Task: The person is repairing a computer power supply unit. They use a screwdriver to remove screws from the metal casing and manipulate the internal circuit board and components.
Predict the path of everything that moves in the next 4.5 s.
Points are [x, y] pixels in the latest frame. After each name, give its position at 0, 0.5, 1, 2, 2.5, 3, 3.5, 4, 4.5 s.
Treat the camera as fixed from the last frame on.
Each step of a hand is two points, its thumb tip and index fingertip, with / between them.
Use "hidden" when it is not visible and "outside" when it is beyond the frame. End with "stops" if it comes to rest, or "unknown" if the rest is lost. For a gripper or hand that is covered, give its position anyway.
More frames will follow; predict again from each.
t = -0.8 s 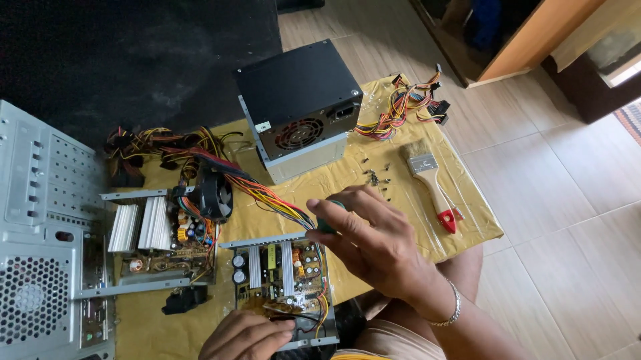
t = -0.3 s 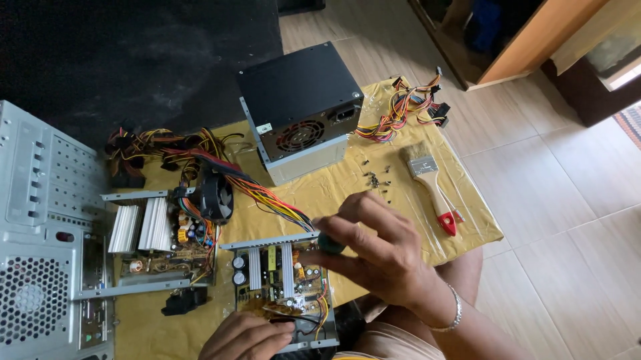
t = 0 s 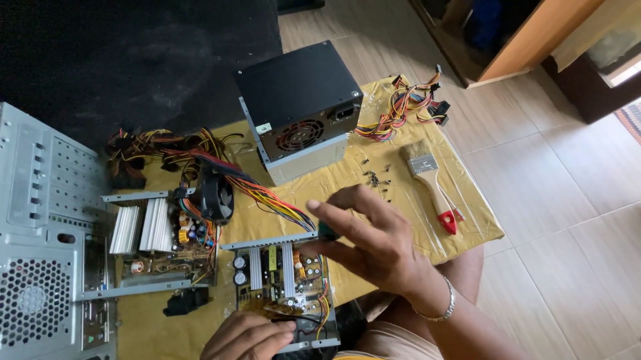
green-handled screwdriver: [325, 233] [319, 224] [316, 231] [383, 246] [477, 217] [470, 226] [443, 232] [433, 228] [444, 225]
open power supply with red fan and yellow transformer: [282, 290] [282, 290] [282, 290] [291, 290] [277, 293] [304, 263] [306, 269] stops
left hand: [290, 348]/[296, 328] [291, 344]/[296, 328] [292, 348]/[298, 329] [312, 355]/[299, 324] [253, 347]/[248, 321] [333, 313]/[299, 292] [280, 321]/[270, 292] [279, 320]/[273, 298] [271, 329]/[270, 301]
right hand: [305, 249]/[314, 202] [308, 248]/[305, 192] [308, 248]/[299, 204] [362, 259]/[378, 220] [477, 218]/[520, 196] [461, 229]/[520, 203] [431, 237]/[491, 210] [419, 234]/[467, 212] [431, 223]/[495, 206]

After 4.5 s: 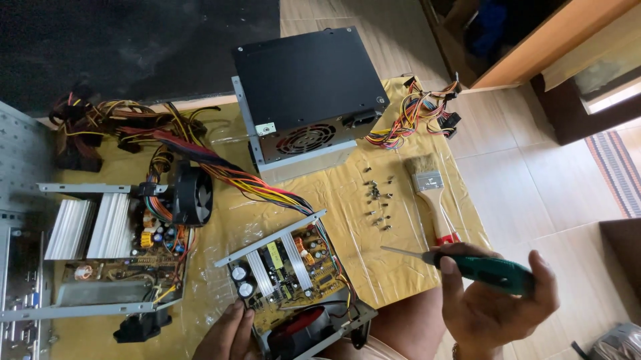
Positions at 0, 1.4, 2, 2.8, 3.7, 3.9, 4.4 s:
green-handled screwdriver: [466, 266] [449, 237] [462, 245] [512, 254] [531, 254] [527, 269] [492, 278]
small metal screw: hidden hidden hidden hidden [398, 232] [396, 258] [384, 256]
left hand: [246, 345]/[247, 311] [266, 343]/[255, 312] [266, 341]/[254, 314] [393, 295]/[390, 246] [399, 257]/[396, 224] [400, 268]/[398, 253] outside/[221, 356]
right hand: [447, 259]/[532, 258] [431, 231]/[508, 236] [443, 237]/[531, 245] [511, 245]/[606, 245] [528, 245]/[619, 244] [535, 263]/[628, 261] [474, 269]/[581, 269]

